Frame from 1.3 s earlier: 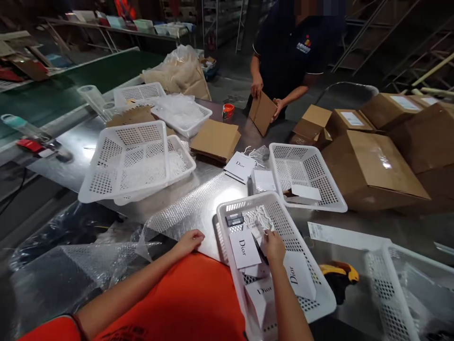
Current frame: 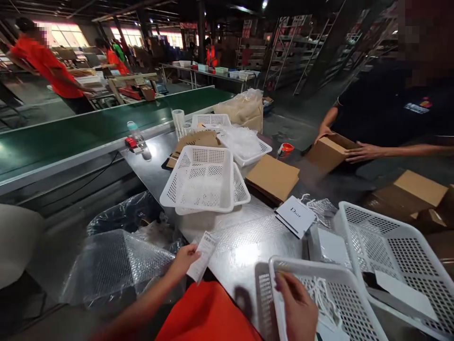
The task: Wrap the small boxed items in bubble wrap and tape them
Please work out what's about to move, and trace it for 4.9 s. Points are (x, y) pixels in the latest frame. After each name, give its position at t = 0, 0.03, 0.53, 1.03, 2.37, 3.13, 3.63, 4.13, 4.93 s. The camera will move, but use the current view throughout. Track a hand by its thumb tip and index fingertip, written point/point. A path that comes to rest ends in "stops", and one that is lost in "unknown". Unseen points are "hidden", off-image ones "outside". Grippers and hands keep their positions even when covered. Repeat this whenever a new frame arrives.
white barcode paper slip: (202, 257) (202, 257) (212, 267) (261, 291) (236, 281) (224, 263) (220, 263) (232, 257) (261, 281)
white plastic basket of Dior bags: (326, 308) (326, 309) outside stops
right hand: (279, 277)/(280, 277) (271, 274)/(271, 275) (266, 295)/(262, 301) outside outside (259, 245)/(261, 251) (226, 192)/(229, 197) (256, 239)/(254, 242) outside

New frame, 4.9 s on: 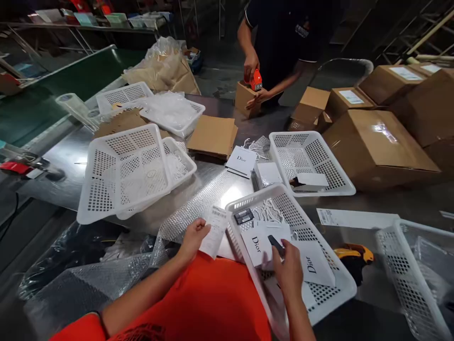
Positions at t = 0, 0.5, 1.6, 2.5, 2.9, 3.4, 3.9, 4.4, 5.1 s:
white barcode paper slip: (214, 231) (217, 235) (219, 242) (221, 243) (219, 244) (221, 244) (222, 245) stops
slim black lipstick box: (277, 246) (275, 244) (259, 247) (256, 256) (253, 252) (255, 255) (254, 248) (259, 255) (272, 254)
left hand: (214, 226)/(206, 228) (211, 229)/(213, 230) (213, 229)/(200, 248) (218, 230)/(206, 250) (216, 230)/(203, 248) (217, 231)/(205, 249) (218, 231)/(206, 249) stops
right hand: (274, 247)/(276, 242) (281, 249)/(275, 238) (261, 246)/(262, 238) (258, 256)/(256, 232) (255, 253)/(262, 230) (257, 254)/(264, 233) (245, 265)/(265, 228) (241, 264)/(267, 235) (251, 252)/(285, 244)

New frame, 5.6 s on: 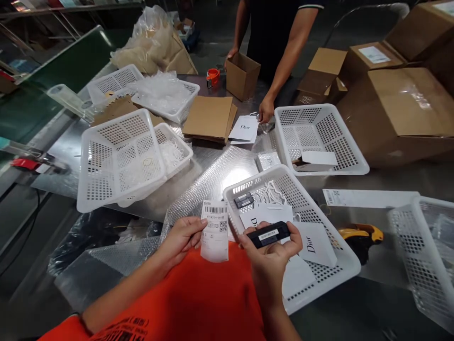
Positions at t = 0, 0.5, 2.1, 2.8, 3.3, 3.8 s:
white barcode paper slip: (215, 231) (214, 231) (215, 228) (210, 230) (194, 229) (198, 225)
left hand: (209, 218)/(197, 236) (208, 218)/(197, 236) (211, 214)/(200, 234) (205, 218)/(193, 236) (188, 219)/(179, 240) (193, 217)/(183, 238)

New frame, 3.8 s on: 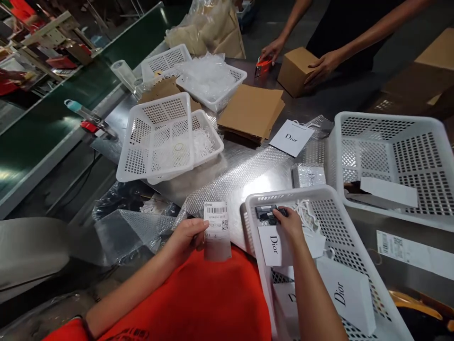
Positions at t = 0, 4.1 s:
white barcode paper slip: (216, 230) (306, 219)
left hand: (213, 221)/(198, 238) (224, 211)/(226, 196)

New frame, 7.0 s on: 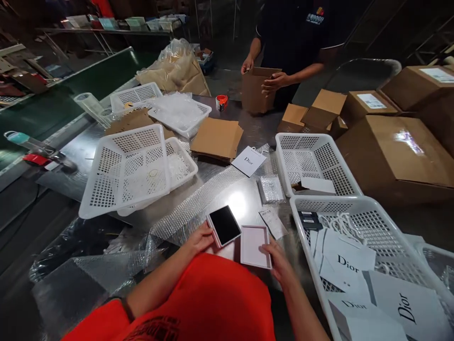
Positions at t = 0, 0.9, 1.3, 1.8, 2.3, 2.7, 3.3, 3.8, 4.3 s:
slim black lipstick box: (311, 224) (311, 222) (327, 221) (258, 226) (240, 236) (239, 231) (222, 231) (218, 233) (220, 236)
small gift box base with black lining: (224, 225) (224, 235) (226, 235) (224, 235) (224, 237) (222, 238) (220, 240) (220, 236) (222, 237)
left hand: (218, 229)/(219, 219) (211, 241)/(215, 233) (220, 234)/(222, 236) (222, 236)/(226, 233) (224, 238)/(227, 234) (227, 236)/(227, 234) (207, 243)/(214, 235) (208, 252)/(214, 242) (208, 253)/(214, 244)
right hand: (261, 246)/(256, 235) (315, 229)/(306, 226) (318, 222)/(324, 223) (254, 230)/(256, 228) (238, 236)/(239, 238) (236, 233)/(238, 234) (229, 235)/(228, 233) (225, 238)/(220, 237) (231, 245)/(222, 238)

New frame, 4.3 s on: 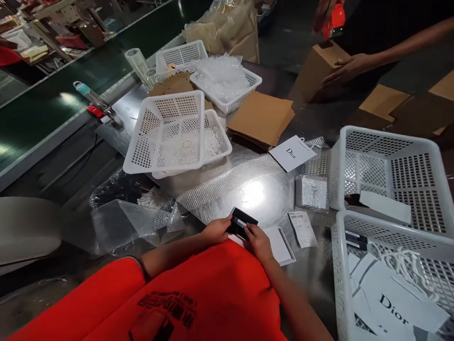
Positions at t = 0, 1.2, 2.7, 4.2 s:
left hand: (225, 234)/(233, 228) (225, 235)/(230, 231) (224, 235)/(232, 229) (231, 222)/(241, 219)

